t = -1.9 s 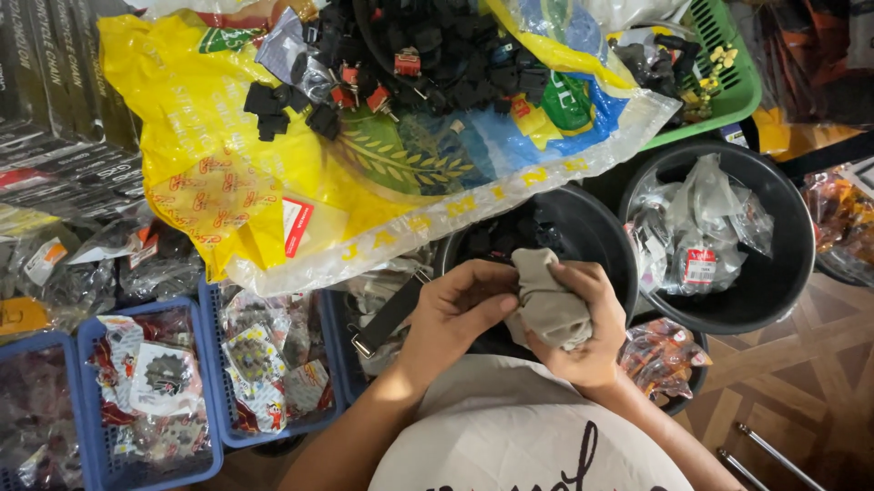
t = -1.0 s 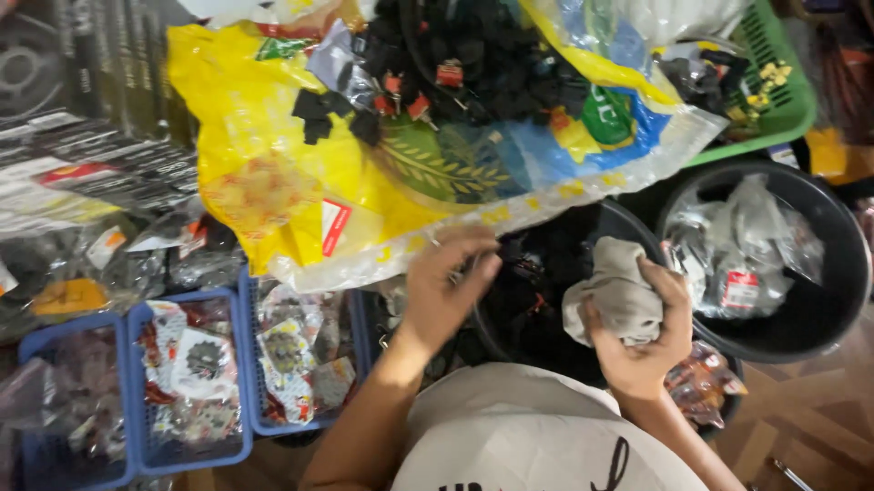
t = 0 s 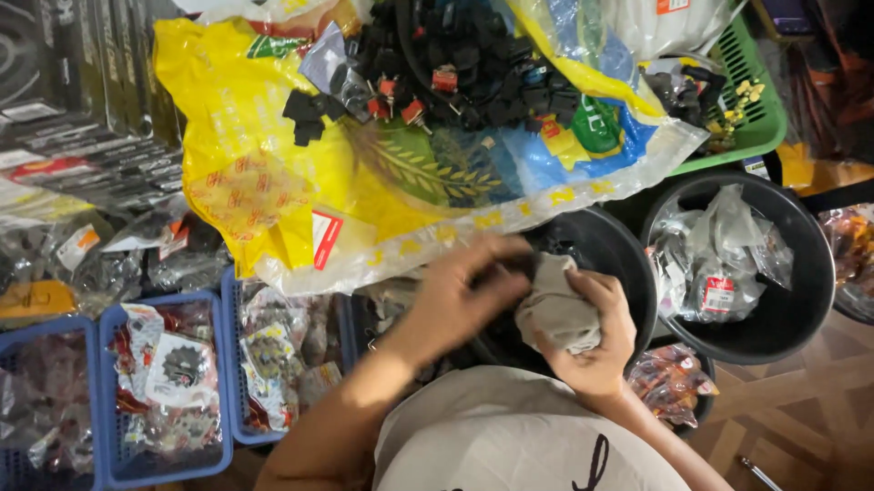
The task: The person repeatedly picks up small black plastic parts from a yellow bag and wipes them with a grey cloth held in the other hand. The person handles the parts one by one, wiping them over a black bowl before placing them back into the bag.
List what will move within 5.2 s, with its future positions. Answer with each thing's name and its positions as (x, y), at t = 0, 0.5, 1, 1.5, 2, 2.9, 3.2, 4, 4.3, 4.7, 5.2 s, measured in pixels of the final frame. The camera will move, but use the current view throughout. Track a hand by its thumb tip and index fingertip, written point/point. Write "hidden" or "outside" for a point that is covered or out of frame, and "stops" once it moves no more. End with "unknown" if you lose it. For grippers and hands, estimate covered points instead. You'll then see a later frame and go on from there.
grey cloth: (559, 307) (580, 299) (578, 305) (577, 315) (598, 287) (603, 288) (588, 299) (595, 292) (592, 295) (562, 316) (597, 298)
small black plastic part: (516, 267) (537, 284) (546, 281) (541, 298) (548, 290) hidden hidden hidden hidden hidden hidden
small black plastic part: hidden hidden hidden hidden hidden hidden (504, 98) (550, 289) (545, 296) (523, 308) (536, 307)
left hand: (528, 281)/(522, 244) (528, 299)/(533, 269) (534, 300)/(536, 270) (537, 315)/(546, 262) (549, 314)/(554, 267) (518, 222)/(521, 203) (510, 121)/(516, 106) (550, 303)/(552, 275) (545, 311)/(545, 283) (522, 339)/(537, 274) (529, 334)/(545, 272)
right hand: (534, 323)/(579, 273) (550, 316)/(599, 269) (550, 322)/(599, 267) (556, 344)/(601, 275) (564, 308)/(606, 255) (567, 298)/(620, 254) (564, 312)/(601, 259) (562, 307)/(627, 266) (565, 301)/(623, 263) (551, 339)/(577, 275) (567, 320)/(607, 261)

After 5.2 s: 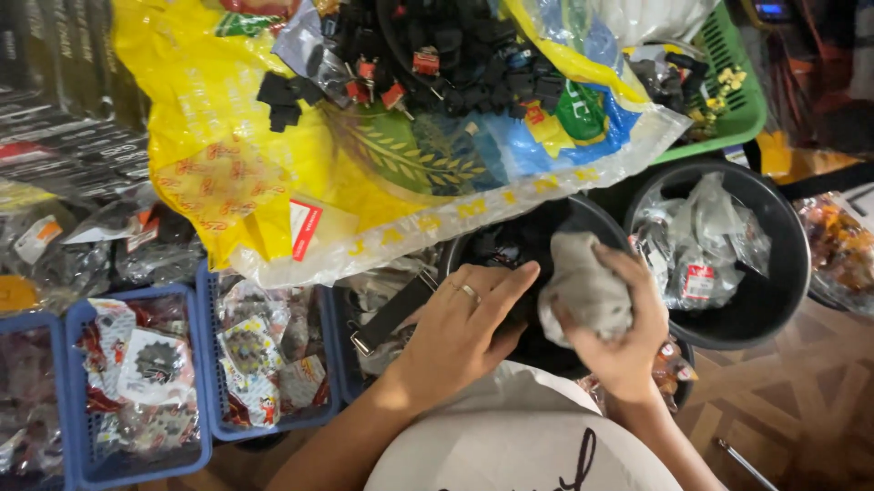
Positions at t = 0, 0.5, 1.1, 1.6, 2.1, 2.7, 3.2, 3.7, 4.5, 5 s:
grey cloth: (584, 289) (560, 290) (574, 287) (557, 293) (533, 308) (560, 287) (538, 301) (556, 285) (565, 299) (573, 298)
small black plastic part: (275, 90) (275, 90) (275, 90) (320, 136) (482, 258) (510, 274) (519, 285) (521, 281) (518, 290) hidden
left hand: (518, 328)/(535, 265) (527, 330)/(545, 265) (322, 137)/(315, 102) (332, 152)/(317, 120) (473, 283)/(477, 260) (501, 303)/(497, 283) (495, 289)/(508, 268) (510, 310)/(514, 271) (509, 306)/(520, 282) (362, 189)/(352, 157)
right hand: (556, 312)/(594, 252) (540, 312)/(570, 255) (550, 300)/(590, 250) (536, 307)/(567, 252) (511, 325)/(542, 271) (531, 303)/(569, 252) (529, 312)/(541, 253) (539, 304)/(572, 250) (554, 315)/(598, 264) (554, 313)/(605, 268)

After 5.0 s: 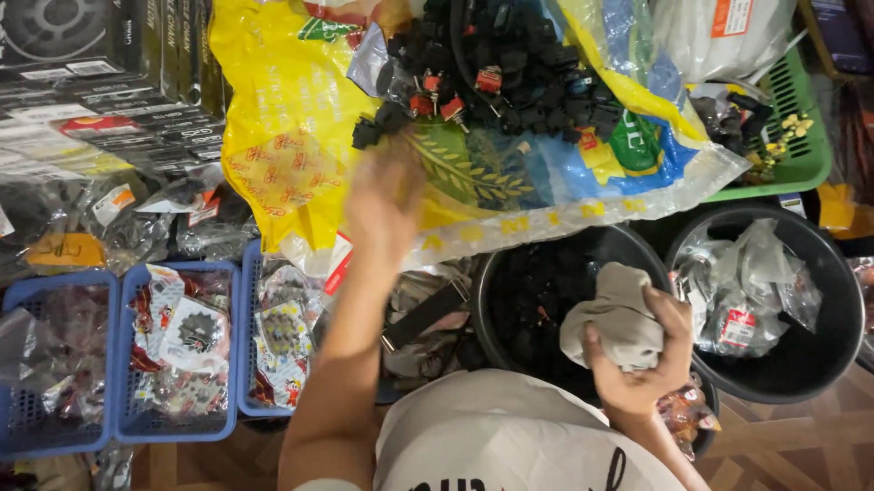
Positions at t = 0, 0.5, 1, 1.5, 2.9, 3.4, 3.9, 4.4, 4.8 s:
grey cloth: (615, 319) (586, 316) (597, 297) (616, 304) (599, 298) (629, 295) (606, 313) (622, 296) (626, 305)
small black plastic part: (366, 134) (490, 223) (550, 291) (560, 287) hidden hidden hidden hidden hidden
small black plastic part: hidden hidden hidden hidden hidden (532, 146) (551, 293) (554, 303) (540, 299)
left hand: (417, 186)/(413, 154) (501, 243)/(503, 213) (541, 302)/(551, 275) (550, 315)/(573, 267) (524, 252)/(532, 239) (534, 180)/(542, 150) (561, 313)/(579, 265) (548, 315)/(554, 282) (543, 297)/(557, 266)
right hand: (593, 331)/(653, 293) (566, 338)/(614, 291) (568, 311)/(623, 272) (581, 316)/(633, 271) (580, 300)/(616, 258) (614, 295)/(662, 261) (583, 328)/(631, 278) (599, 308)/(629, 254) (595, 310)/(637, 262)

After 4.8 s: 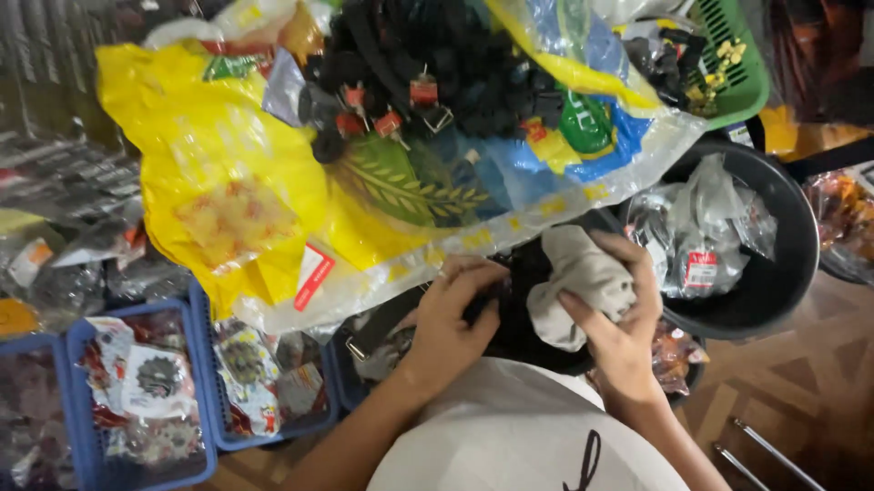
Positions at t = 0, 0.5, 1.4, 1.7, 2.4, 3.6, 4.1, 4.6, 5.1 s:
grey cloth: (580, 286) (547, 291) (578, 291) (563, 301) (577, 291) (611, 282) (586, 292) (568, 301) (575, 294)
red toggle switch: (423, 91) (423, 91) (442, 101) (528, 285) (510, 283) (531, 311) (519, 296) hidden hidden
red toggle switch: (388, 123) (388, 123) (388, 123) (388, 123) (388, 123) (388, 123) (397, 127) (525, 280) (531, 299)
left hand: (495, 292)/(503, 259) (510, 323)/(520, 266) (452, 120)/(444, 88) (514, 312)/(521, 272) (519, 297)/(513, 263) (534, 328)/(540, 277) (405, 139)/(392, 118) (523, 295)/(520, 255) (522, 311)/(532, 280)
right hand: (550, 297)/(586, 238) (535, 313)/(551, 246) (551, 307)/(594, 255) (535, 318)/(583, 267) (548, 299)/(602, 257) (578, 283)/(644, 247) (552, 301)/(612, 258) (539, 320)/(598, 262) (555, 307)/(597, 255)

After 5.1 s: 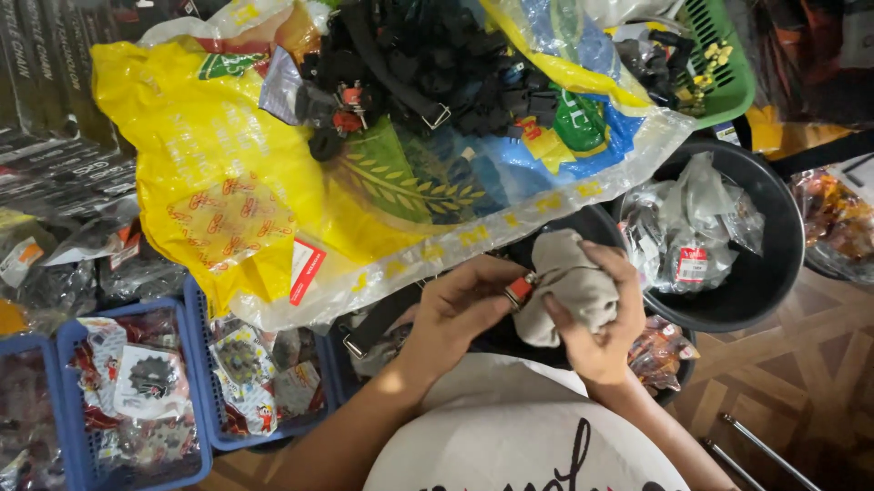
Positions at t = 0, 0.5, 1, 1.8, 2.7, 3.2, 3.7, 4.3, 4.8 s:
grey cloth: (565, 289) (570, 288) (569, 284) (588, 287) (558, 303) (552, 302) (528, 312) (665, 276) (615, 280)
red toggle switch: (519, 289) (505, 280) (500, 278) (508, 295) hidden hidden hidden hidden hidden
black strap with metal buckle: (386, 74) (386, 74) (386, 74) (386, 74) (508, 294) (512, 290) (500, 301) (551, 300) (528, 281)
left hand: (514, 306)/(522, 276) (513, 295)/(519, 267) (509, 289)/(503, 245) (499, 302)/(512, 260) (490, 260)/(499, 254) (490, 262)/(505, 265) (496, 263)/(513, 257) (540, 274)/(551, 265) (491, 139)/(500, 118)
right hand: (547, 302)/(585, 250) (545, 304)/(596, 251) (537, 296)/(591, 250) (566, 300)/(622, 256) (528, 327)/(596, 275) (509, 318)/(568, 269) (509, 338)/(520, 258) (666, 279)/(722, 237) (604, 288)/(655, 244)

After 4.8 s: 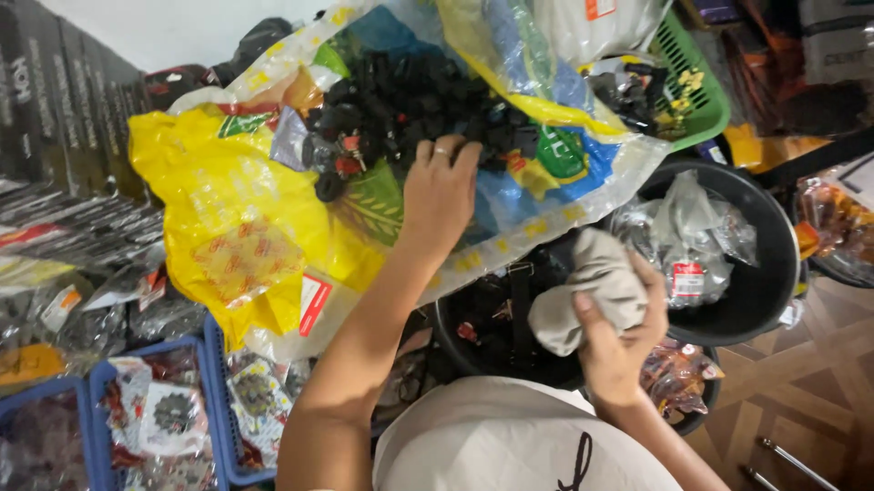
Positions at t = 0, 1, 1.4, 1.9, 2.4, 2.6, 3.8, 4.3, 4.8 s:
grey cloth: (590, 292) (533, 302) (541, 292) (553, 294) (529, 305) (548, 286) (532, 303) (536, 305) (524, 298)
small black plastic part: (462, 150) (493, 292) (497, 295) (465, 291) (480, 305) (489, 310) hidden hidden hidden
round black plastic part: (329, 187) (329, 187) (329, 187) (329, 187) (329, 187) (329, 187) (348, 246) (483, 291) (481, 294)
left hand: (469, 170)/(475, 151) (492, 306)/(493, 274) (496, 309)/(495, 283) (477, 299)/(472, 261) (486, 319)/(490, 258) (495, 320)/(502, 259) (384, 247)/(366, 229) (486, 305)/(486, 278) (487, 306)/(490, 277)
right hand: (579, 299)/(624, 255) (500, 313)/(542, 261) (509, 302)/(552, 257) (523, 314)/(568, 260) (500, 328)/(529, 267) (521, 300)/(557, 254) (501, 315)/(536, 269) (505, 319)/(543, 267) (493, 308)/(522, 259)

